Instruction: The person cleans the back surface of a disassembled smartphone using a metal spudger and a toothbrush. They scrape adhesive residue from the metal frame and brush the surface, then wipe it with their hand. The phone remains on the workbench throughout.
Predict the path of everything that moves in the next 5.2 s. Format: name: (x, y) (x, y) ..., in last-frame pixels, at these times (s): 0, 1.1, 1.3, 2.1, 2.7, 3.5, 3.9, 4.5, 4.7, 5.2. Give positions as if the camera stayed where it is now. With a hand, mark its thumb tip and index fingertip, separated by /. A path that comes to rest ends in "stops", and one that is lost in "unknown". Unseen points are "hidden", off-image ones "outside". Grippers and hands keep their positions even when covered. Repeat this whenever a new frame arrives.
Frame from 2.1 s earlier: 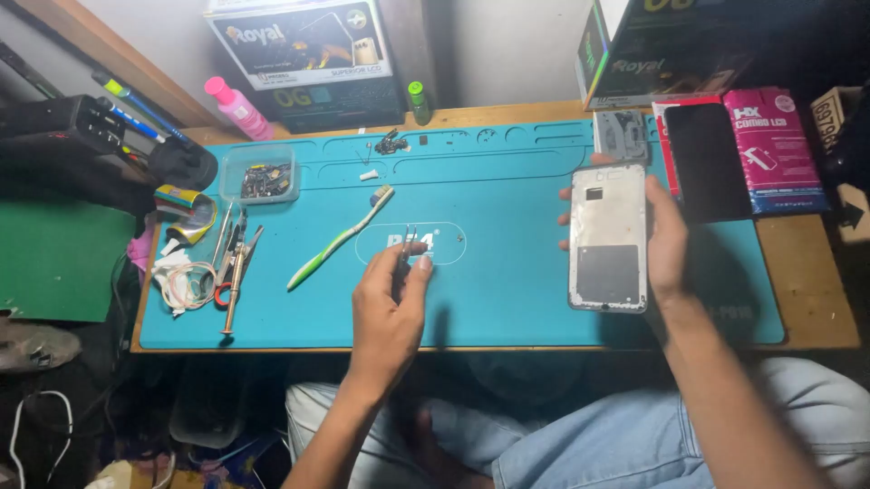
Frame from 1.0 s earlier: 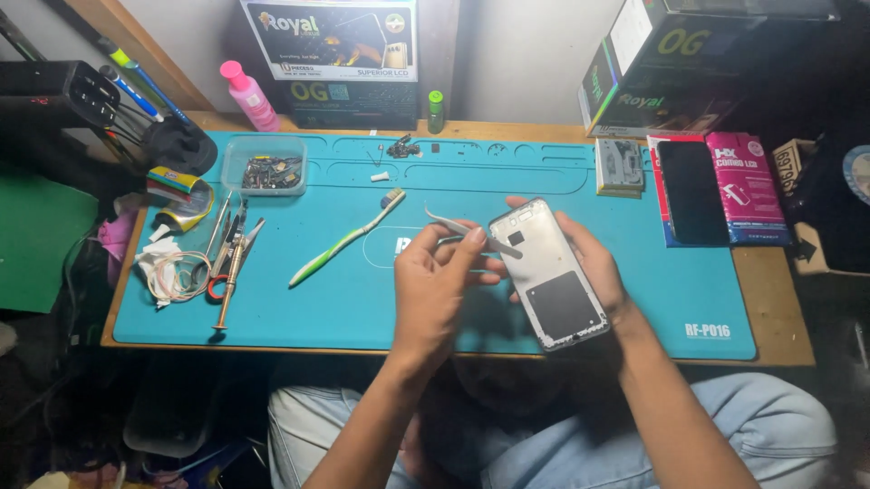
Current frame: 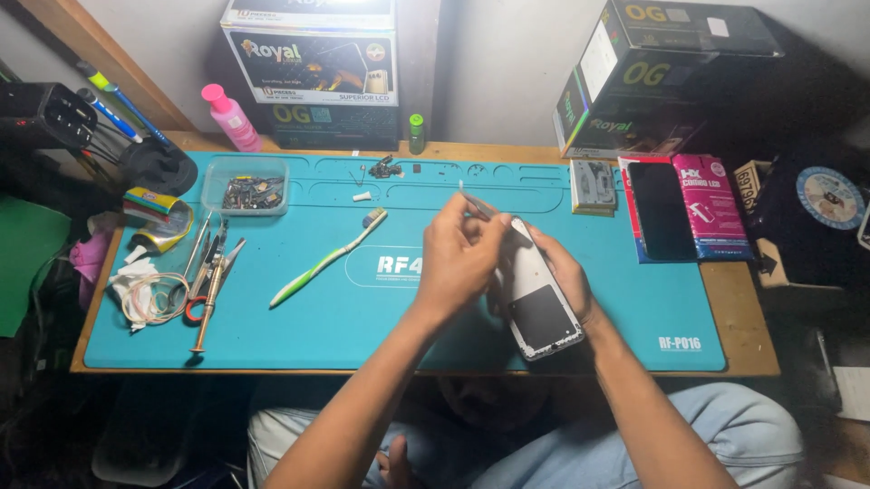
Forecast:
curved metal tweezers: (491, 215) (496, 218) (492, 210) (474, 208) (491, 223) (493, 220) (511, 237) (497, 228) (516, 241) (523, 258)
left hand: (505, 220)/(497, 221) (516, 224)/(504, 225) (508, 218)/(497, 219) (487, 210)/(480, 214) (504, 226)/(494, 230) (506, 221)/(497, 224) (526, 247)/(518, 238) (510, 228)/(502, 231) (531, 250)/(520, 249) (539, 270)/(528, 272)

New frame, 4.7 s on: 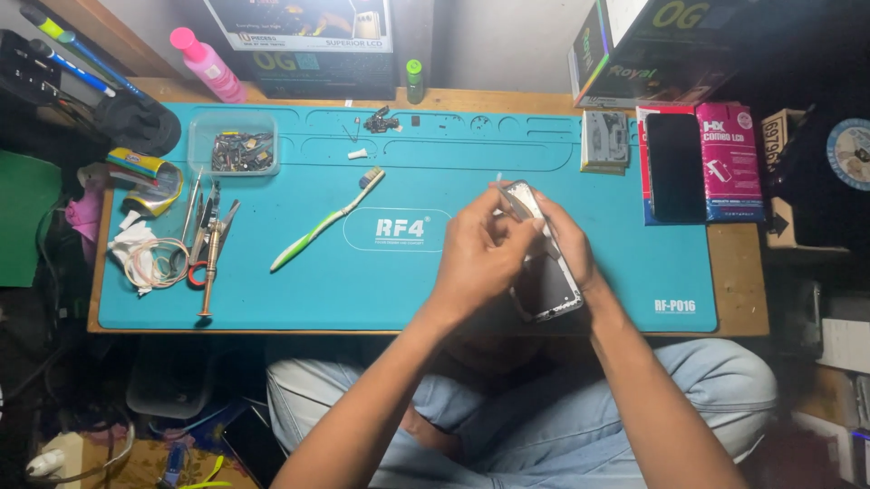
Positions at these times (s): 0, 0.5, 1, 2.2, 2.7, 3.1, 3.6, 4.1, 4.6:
curved metal tweezers: (519, 211) (525, 230) (529, 237) (506, 193) (499, 184) (499, 196) (490, 190) (486, 184) (482, 185)
left hand: (535, 221)/(523, 219) (541, 243)/(530, 245) (545, 251)/(534, 250) (524, 201)/(512, 200) (514, 188)/(504, 192) (508, 197)/(502, 202) (501, 194)/(495, 195) stops
right hand: (522, 184)/(487, 182) (521, 188)/(490, 177) (528, 191)/(487, 179) (520, 197)/(492, 214) (527, 204)/(500, 217) (522, 187)/(493, 208) (521, 188)/(492, 182) (531, 202)/(507, 206) (528, 198)/(498, 215)

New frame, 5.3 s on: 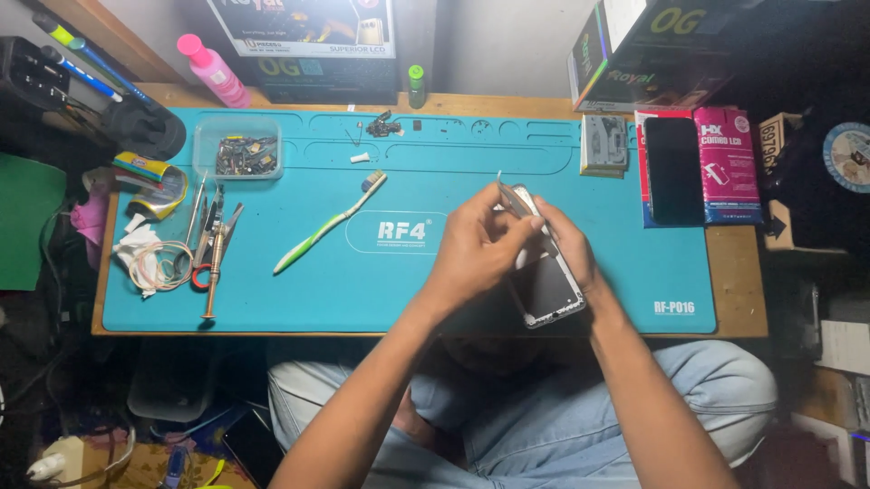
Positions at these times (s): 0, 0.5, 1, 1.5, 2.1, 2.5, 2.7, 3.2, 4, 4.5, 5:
silver smartphone frame: (537, 258) (536, 257) (531, 246) (530, 251) (535, 247) (527, 243) (528, 250) (530, 250) (530, 248) (530, 244) (529, 259)
curved metal tweezers: (518, 209) (504, 194) (535, 243) (530, 239) (521, 215) (527, 215) (532, 223) (525, 210) (540, 228) (547, 238) (490, 162)
left hand: (536, 219)/(525, 216) (519, 201)/(505, 204) (552, 259)/(541, 257) (547, 256)/(537, 254) (536, 224)/(527, 225) (542, 228)/(530, 228) (548, 241)/(536, 241) (543, 222)/(534, 225) (558, 246)/(542, 242) (565, 258)/(552, 248) (504, 168)/(496, 173)
right hand: (520, 196)/(495, 216) (524, 197)/(497, 216) (528, 193)/(486, 187) (527, 193)/(489, 184) (524, 226)/(488, 215) (541, 237)/(513, 228) (544, 227)/(516, 218) (548, 218)/(520, 209) (535, 214)/(501, 204) (530, 207)/(492, 197) (513, 201)/(493, 201)

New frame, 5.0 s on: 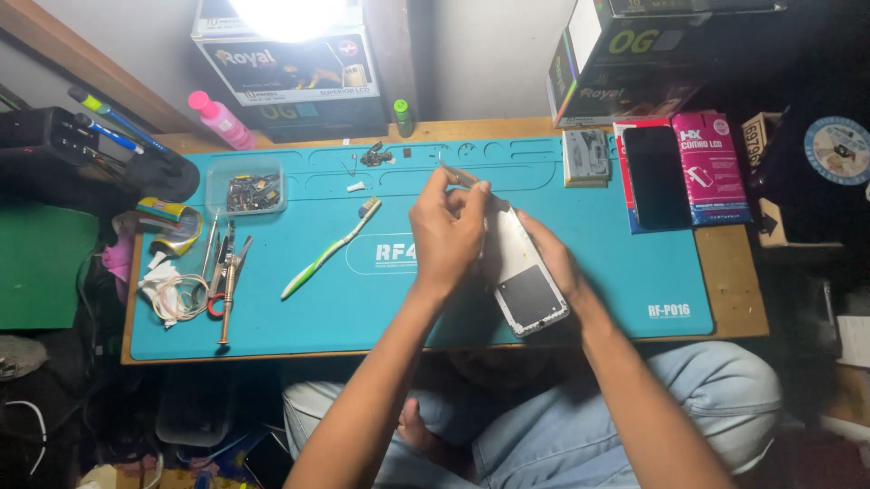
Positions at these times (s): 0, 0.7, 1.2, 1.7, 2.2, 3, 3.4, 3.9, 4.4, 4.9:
silver smartphone frame: (518, 270) (541, 260) (515, 298) (501, 270) stops
curved metal tweezers: (469, 182) (457, 270) (462, 245) (436, 212) (480, 214) (471, 222) (474, 230) (482, 234) (472, 217) (475, 219)
left hand: (482, 187)/(476, 191) (459, 261)/(465, 255) (480, 240)/(476, 251) (455, 206)/(456, 208) (495, 223)/(488, 227) (485, 227)/(481, 236) (483, 231)/(481, 242) (494, 240)/(486, 247) (484, 221)/(484, 224) (485, 226)/(481, 233)
right hand: (497, 216)/(481, 217) (608, 275)/(632, 224) (536, 231)/(483, 246) (497, 220)/(458, 215) (504, 212)/(472, 214) (507, 225)/(479, 205) (509, 226)/(483, 202) (505, 217)/(472, 216) stops

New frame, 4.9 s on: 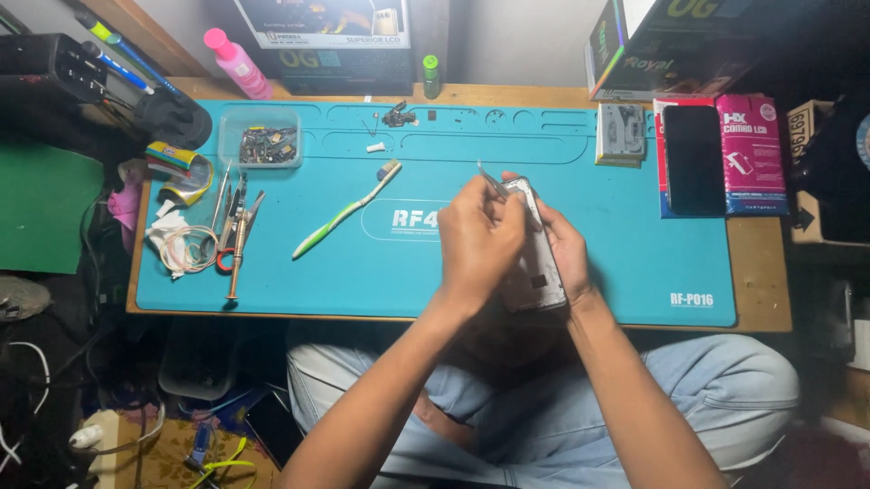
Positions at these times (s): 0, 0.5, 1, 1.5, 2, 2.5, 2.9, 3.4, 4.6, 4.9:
silver smartphone frame: (529, 246) (529, 247) (530, 248) (524, 245) (529, 249) (518, 242) (516, 242) (516, 242) (528, 226) (530, 225)
curved metal tweezers: (502, 192) (497, 185) (509, 197) (522, 210) (510, 205) (513, 221) (504, 213) (517, 228) (520, 206) (518, 214)
left hand: (511, 200)/(506, 206) (511, 191)/(505, 197) (530, 205)/(524, 214) (541, 224)/(527, 229) (524, 213)/(515, 221) (535, 233)/(521, 241) (524, 227)/(510, 235) (531, 240)/(520, 250) (537, 217)/(528, 227) (533, 223)/(527, 231)
right hand: (532, 187)/(497, 187) (529, 190)/(499, 191) (528, 185)/(495, 188) (534, 188)/(501, 192) (529, 189)/(502, 183) (518, 188)/(490, 176) (518, 191)/(492, 173) (522, 196)/(495, 173) (544, 176)/(523, 153) (547, 183)/(522, 158)

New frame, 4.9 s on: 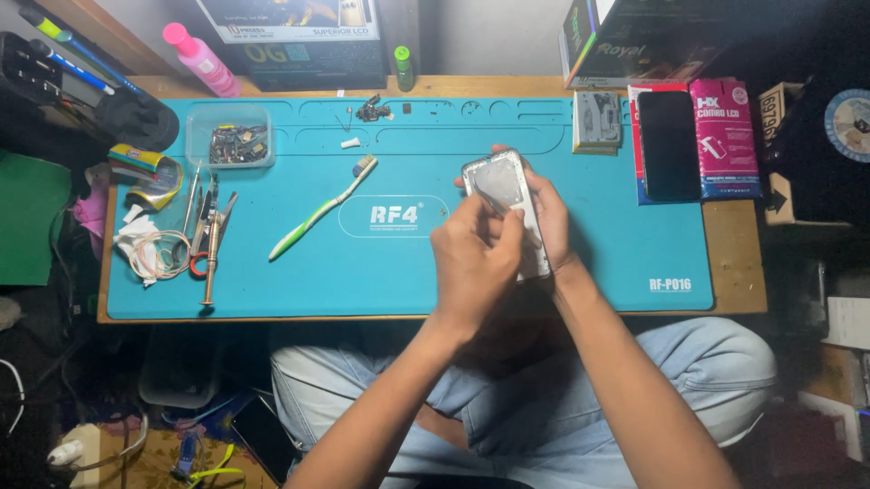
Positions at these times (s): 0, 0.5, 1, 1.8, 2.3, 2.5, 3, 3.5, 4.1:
curved metal tweezers: (495, 205) (486, 206) (488, 208) (505, 209) (498, 199) (498, 197) (508, 236) (509, 233) (478, 145)
left hand: (510, 214)/(504, 222) (505, 207)/(499, 218) (506, 209)/(499, 223) (523, 217)/(507, 227) (514, 207)/(502, 219) (515, 206)/(503, 216) (526, 239)/(515, 251) (527, 238)/(515, 252) (494, 147)/(487, 162)

